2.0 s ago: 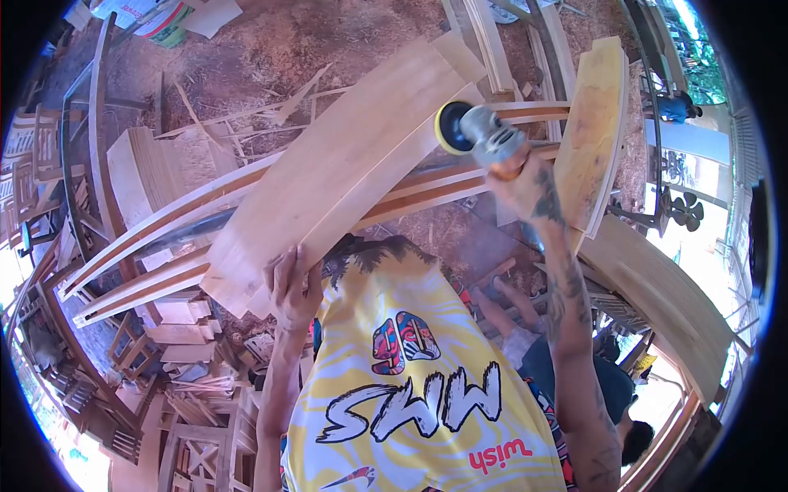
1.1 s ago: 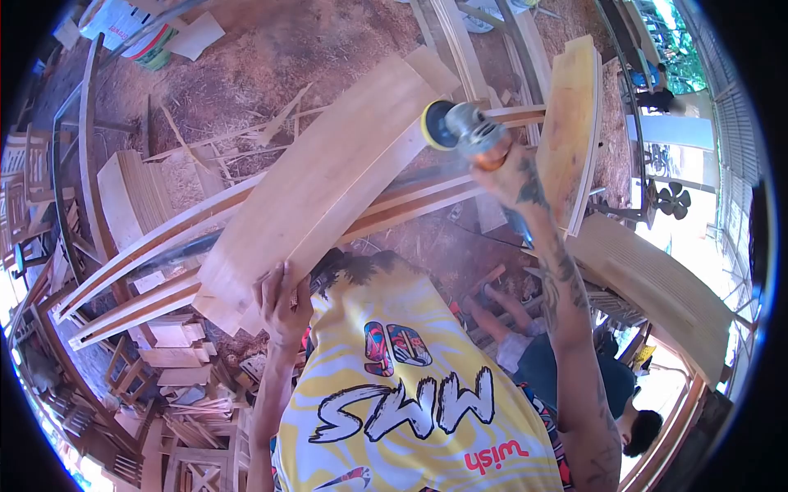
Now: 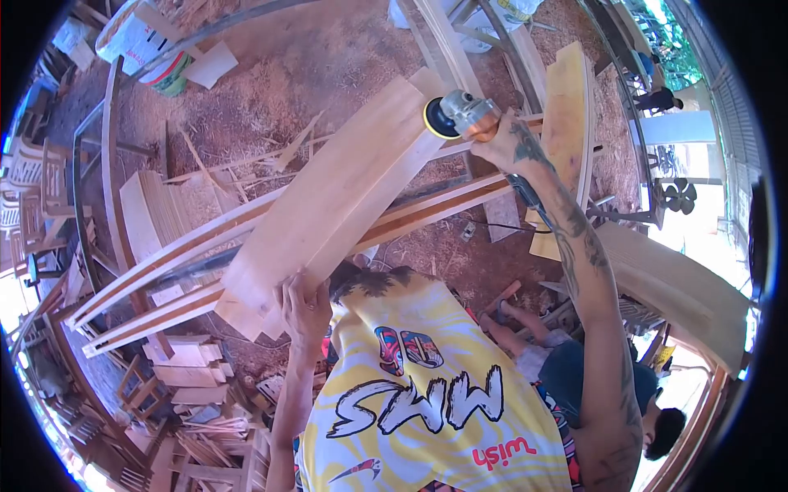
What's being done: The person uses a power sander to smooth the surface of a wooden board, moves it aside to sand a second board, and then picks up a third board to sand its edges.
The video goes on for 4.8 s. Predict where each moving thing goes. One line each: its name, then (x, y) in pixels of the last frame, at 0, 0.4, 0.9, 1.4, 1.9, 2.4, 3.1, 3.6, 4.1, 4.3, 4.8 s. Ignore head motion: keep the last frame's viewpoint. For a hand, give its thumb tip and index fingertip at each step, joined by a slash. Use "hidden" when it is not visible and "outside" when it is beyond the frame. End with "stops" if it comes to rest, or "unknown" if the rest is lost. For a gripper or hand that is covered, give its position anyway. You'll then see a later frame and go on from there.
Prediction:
power sander with yellow disc: (474, 117) (420, 168) (506, 120) (517, 177) (509, 243) (511, 312) (504, 255) (390, 258) (346, 294) (371, 266) (471, 153)
thin curved wooden slat: (372, 210) (369, 211) (355, 231) (171, 255) (172, 274) stops
thin curved wooden slat: hidden hidden hidden hidden (509, 52) (462, 47) (406, 115) (320, 225) (314, 242) (316, 238) (338, 232)
left hand: (320, 283)/(304, 272) (320, 284)/(305, 273) (314, 294)/(294, 282) (187, 334)/(172, 326) (423, 73)/(433, 65) (464, 91)/(451, 92) (344, 205)/(324, 162) (274, 309)/(257, 279) (284, 319)/(268, 297) stops
right hand: (474, 147)/(484, 124) (434, 195)/(443, 175) (493, 138)/(494, 135) (501, 203)/(504, 196) (499, 258)/(511, 254) (497, 322)/(502, 324) (490, 277)/(497, 271) (394, 287)/(403, 252) (354, 319)/(364, 285) (373, 294)/(387, 262) (462, 184)/(484, 167)

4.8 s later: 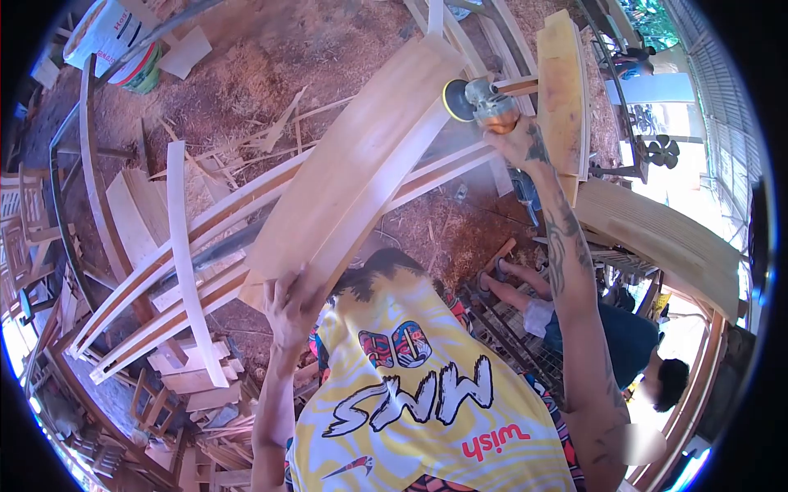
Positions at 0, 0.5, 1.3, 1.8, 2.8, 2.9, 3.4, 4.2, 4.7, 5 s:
power sander with yellow disc: (491, 108) (437, 167) (482, 89) (410, 162) (489, 85) (477, 94) (364, 230) (447, 139) (426, 185) (474, 123)
thin curved wooden slat: (385, 186) (385, 192) (396, 180) (379, 197) (388, 182) (388, 178) (389, 181) (374, 191) (375, 204) (362, 211)
right hand: (487, 137)/(502, 121) (447, 197)/(456, 171) (482, 114)/(495, 108) (433, 187)/(434, 167) (485, 112)/(496, 106) (476, 123)/(489, 110) (391, 255)/(395, 214) (455, 169)/(464, 143) (436, 214)/(444, 187) (469, 157)/(484, 142)

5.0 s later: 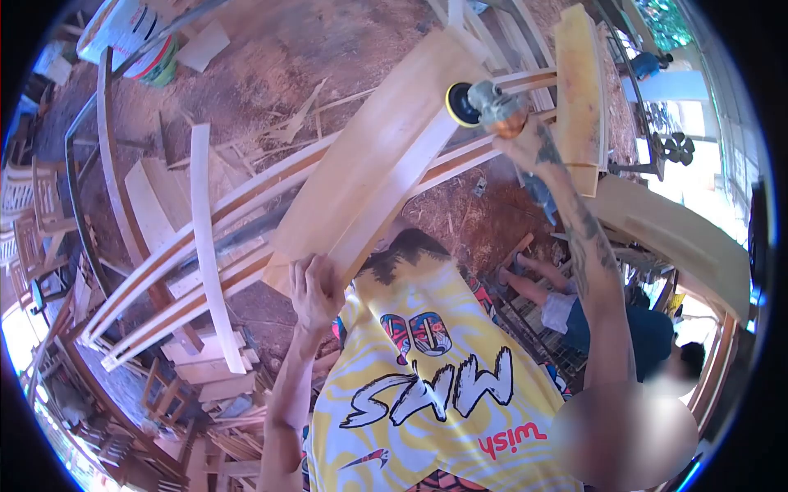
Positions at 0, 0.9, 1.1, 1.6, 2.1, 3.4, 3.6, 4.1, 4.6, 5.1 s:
power sander with yellow disc: (497, 109) (503, 106) (527, 83) (553, 160) (566, 184) (504, 106) (478, 133) (495, 119) (496, 107) (436, 190)
thin curved wooden slat: (392, 188) (404, 173) (411, 165) (410, 159) (328, 183) (395, 191) (393, 195) (390, 197) stops
left hand: (332, 270)/(321, 253) (334, 268)/(331, 253) (334, 270)/(335, 255) (435, 141)/(425, 123) (309, 200)/(304, 190) (365, 258)/(348, 241) stops
right hand: (493, 142)/(507, 128) (503, 133)/(516, 117) (524, 109)/(535, 100) (544, 182)/(546, 172) (553, 206)/(555, 193) (502, 136)/(514, 118) (480, 166)/(492, 148) (491, 150)/(508, 134) (493, 136)/(510, 125) (444, 214)/(455, 187)

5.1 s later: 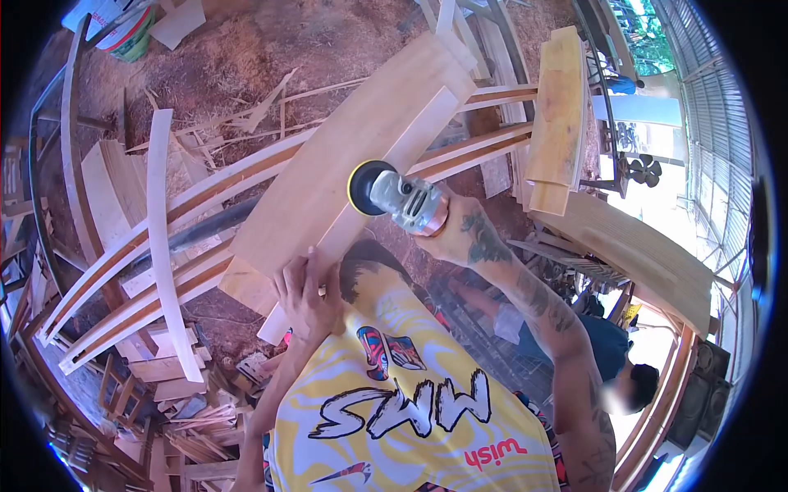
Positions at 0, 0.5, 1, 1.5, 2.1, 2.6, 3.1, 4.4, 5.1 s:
power sander with yellow disc: (411, 203) (479, 96) (477, 104) (420, 173) (429, 150) (488, 91) (471, 155) (435, 149) (464, 124)
thin curved wooden slat: (357, 209) (356, 209) (354, 212) (352, 214) (358, 208) (369, 203) (368, 203) (357, 181) (350, 188)
left hand: (335, 269)/(313, 247) (332, 269)/(311, 248) (331, 269)/(310, 248) (331, 268)/(311, 248) (331, 271)/(311, 251) (332, 277)/(317, 259) (306, 241)/(302, 227) (306, 239)/(309, 224) (298, 237)/(298, 232)
right hand: (418, 229)/(431, 201) (478, 127)/(494, 116) (475, 132)/(487, 117) (432, 196)/(441, 168) (443, 177)/(454, 146) (479, 112)/(489, 102) (473, 193)/(484, 171) (440, 181)/(451, 155) (461, 154)/(475, 133)

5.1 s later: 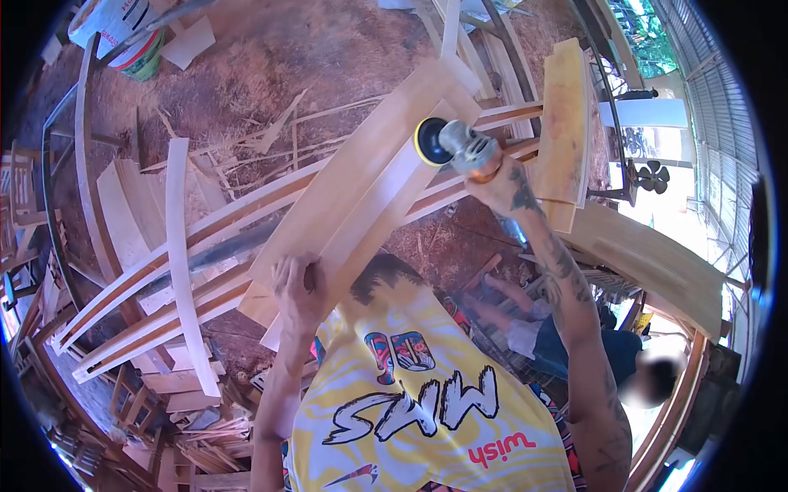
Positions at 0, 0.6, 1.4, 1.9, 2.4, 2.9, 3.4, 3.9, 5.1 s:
power sander with yellow disc: (470, 151) (442, 175) (474, 107) (380, 208) (454, 133) (479, 105) (375, 219) (457, 126) (536, 218)
thin curved wooden slat: (362, 218) (367, 211) (367, 214) (362, 224) (373, 209) (371, 205) (361, 217) (368, 217) (317, 119)
left hand: (314, 265)/(314, 261) (317, 267)/(316, 263) (317, 264)/(317, 260) (305, 264)/(302, 260) (296, 261)/(291, 254) (302, 264)/(297, 256) (293, 269)/(270, 251) (307, 263)/(280, 243) (204, 147)/(202, 132)
right hand: (467, 181)/(480, 159) (442, 206)/(457, 181) (473, 134)/(485, 119) (406, 235)/(414, 204) (468, 161)/(476, 139) (476, 137)/(487, 128) (394, 246)/(406, 218) (466, 156)/(475, 137) (519, 238)/(529, 225)

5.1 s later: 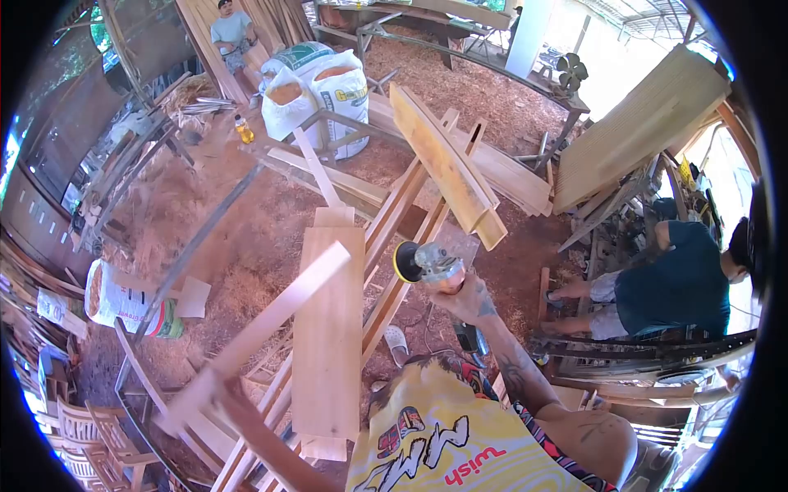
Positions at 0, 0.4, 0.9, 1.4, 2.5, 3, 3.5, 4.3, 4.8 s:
power sander with yellow disc: (440, 268) (412, 284) (357, 375) (373, 296) (381, 257) (372, 263) (336, 379) (352, 273) (337, 348)
thin curved wooden slat: (256, 332) (329, 363) (330, 377) (330, 377) (331, 374) (328, 377) (329, 385) (324, 390) (325, 391)
left hand: (210, 375)/(210, 368) (328, 413)/(344, 403) (332, 423)/(313, 414) stops
right hand: (434, 297)/(444, 276) (409, 314)/(415, 297) (373, 387)/(367, 360) (385, 315)/(384, 291) (390, 284)/(400, 264) (381, 288)/(389, 265) (353, 386)/(349, 366) (366, 295)/(370, 272) (358, 354)/(350, 334)

